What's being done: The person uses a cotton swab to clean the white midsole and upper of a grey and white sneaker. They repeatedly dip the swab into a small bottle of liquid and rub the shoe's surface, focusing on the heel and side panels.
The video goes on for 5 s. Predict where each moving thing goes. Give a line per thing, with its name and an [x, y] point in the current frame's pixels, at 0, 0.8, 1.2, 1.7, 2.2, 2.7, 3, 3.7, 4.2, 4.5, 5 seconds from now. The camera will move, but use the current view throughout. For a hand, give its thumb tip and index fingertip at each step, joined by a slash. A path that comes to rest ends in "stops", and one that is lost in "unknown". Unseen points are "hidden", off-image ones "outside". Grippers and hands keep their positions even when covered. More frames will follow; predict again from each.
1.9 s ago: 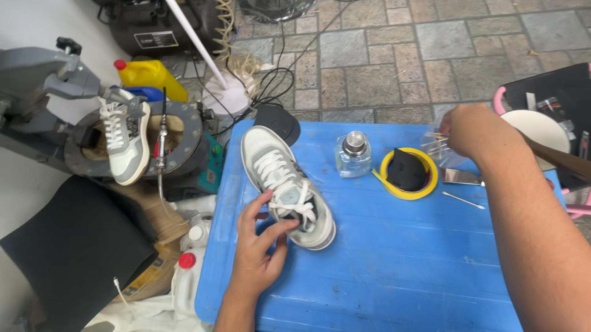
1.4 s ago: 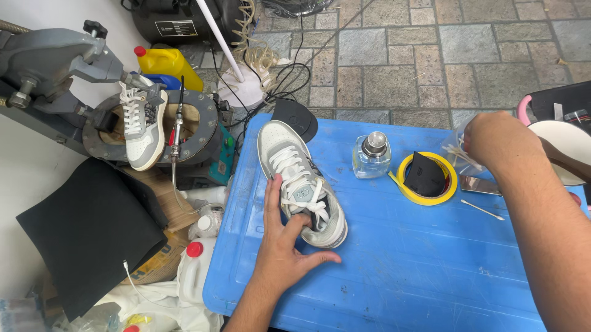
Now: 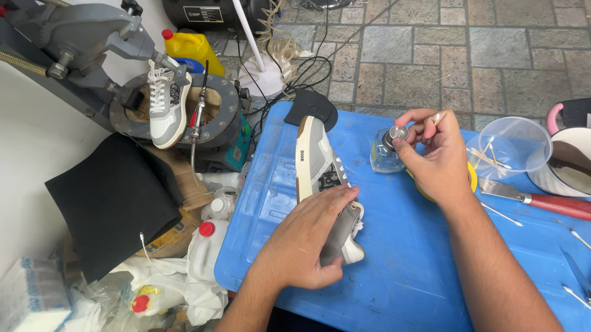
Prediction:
grey and white sneaker: [325, 183] [328, 198] [329, 193] [329, 193] [330, 194] [332, 196] [326, 195] [324, 197] [328, 197] [328, 197] [313, 186]
cotton swab: [437, 120] [435, 121] [431, 118] [432, 121] [432, 118] [446, 124] [430, 199] [420, 150] [416, 136] [419, 137] [411, 193]
left hand: [339, 265]/[353, 188] [288, 150]/[284, 131] [293, 146]/[291, 128] [297, 145]/[297, 127] [297, 143]/[298, 126] [300, 146]/[299, 123] [306, 157]/[302, 126] [309, 166]/[304, 123] [313, 164]/[294, 120] [312, 166]/[299, 123] [296, 156]/[287, 115]
right hand: [395, 143]/[426, 134] [394, 146]/[426, 136] [392, 142]/[425, 135] [393, 143]/[425, 136] [394, 141]/[425, 134] [407, 143]/[438, 140] [427, 205]/[422, 213] [415, 153]/[424, 153] [408, 135]/[421, 136] [414, 138]/[425, 136] [409, 196]/[415, 182]

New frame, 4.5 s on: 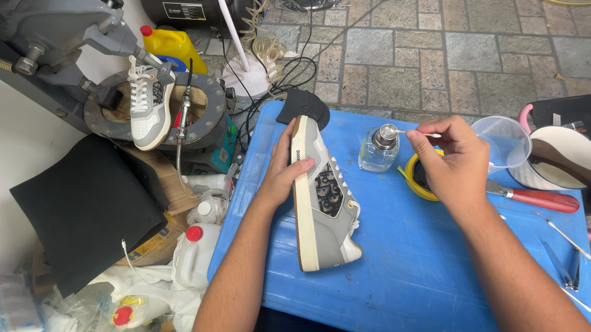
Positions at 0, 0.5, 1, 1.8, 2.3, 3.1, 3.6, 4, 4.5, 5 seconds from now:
grey and white sneaker: [324, 195] [309, 184] stops
cotton swab: [416, 134] [408, 189] [436, 122] [413, 131] [395, 206] [358, 234] stops
left hand: [309, 164]/[294, 120] [292, 153]/[282, 113] [293, 152]/[285, 113] [303, 168]/[296, 120] [303, 167]/[302, 126] [317, 173]/[311, 142] [316, 171]/[311, 142] [316, 171]/[311, 141] [316, 172]/[309, 137] [315, 171]/[307, 135]
right hand: [411, 135]/[421, 133] [406, 192]/[411, 178] [429, 131]/[437, 123] [408, 131]/[420, 131] [397, 213]/[408, 209] [350, 237]/[350, 228] stops

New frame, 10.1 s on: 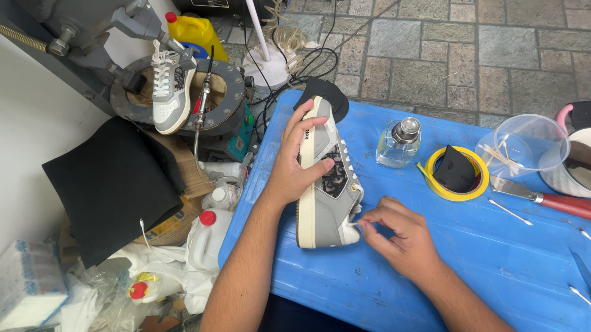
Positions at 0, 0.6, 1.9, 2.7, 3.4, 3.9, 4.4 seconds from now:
cotton swab: [366, 223] [365, 223] [432, 131] [390, 215] [370, 231] [369, 236] [366, 240]
left hand: [331, 166]/[325, 122] [332, 166]/[325, 122] [323, 169]/[325, 121] [319, 159]/[320, 116] stops
right hand: [362, 225]/[364, 222] [363, 227]/[364, 222] [432, 136]/[437, 133] [390, 217]/[387, 214] [365, 238]/[365, 229] [362, 242]/[364, 234] [358, 242]/[363, 237]

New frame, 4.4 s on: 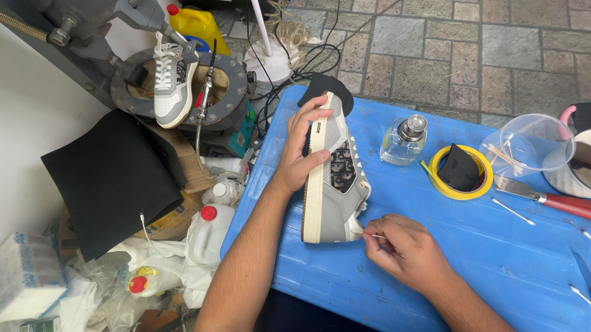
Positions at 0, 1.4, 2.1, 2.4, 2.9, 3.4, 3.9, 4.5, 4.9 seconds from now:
cotton swab: [373, 234] [375, 234] [375, 236] [375, 232] [374, 222] [374, 225] [375, 225] stops
right hand: [365, 237]/[369, 231] [368, 238]/[370, 233] [366, 240]/[373, 234] [365, 237]/[373, 232] [369, 225]/[368, 225] [368, 227]/[368, 226] [368, 228]/[368, 226] [368, 232]/[369, 231] [367, 234]/[369, 232]

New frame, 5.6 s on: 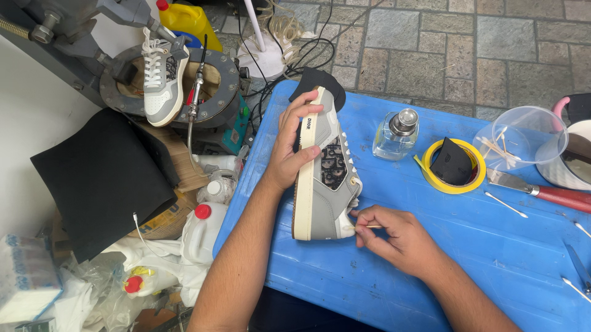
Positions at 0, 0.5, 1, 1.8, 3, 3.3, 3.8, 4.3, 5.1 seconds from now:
grey and white sneaker: [326, 167] [327, 167] [328, 167] [328, 166] [328, 167] [329, 167] [317, 163] [313, 176] [309, 171]
cotton swab: [368, 227] [367, 225] [369, 225] [368, 220] [367, 218] [370, 223] [391, 198] [412, 127] [410, 129]
left hand: [318, 152]/[319, 107] [319, 152]/[320, 107] [319, 151]/[320, 107] [320, 152]/[320, 108] [321, 152]/[321, 108] [321, 152]/[322, 108] [291, 140]/[286, 107] [297, 201]/[285, 170] [288, 186]/[287, 161]
right hand: [360, 230]/[360, 228] [360, 228]/[361, 227] [359, 227]/[360, 226] [361, 223]/[359, 223] [360, 219]/[362, 223] [362, 223]/[362, 226] [388, 202]/[386, 200] [410, 133]/[417, 127] [408, 134]/[415, 129]

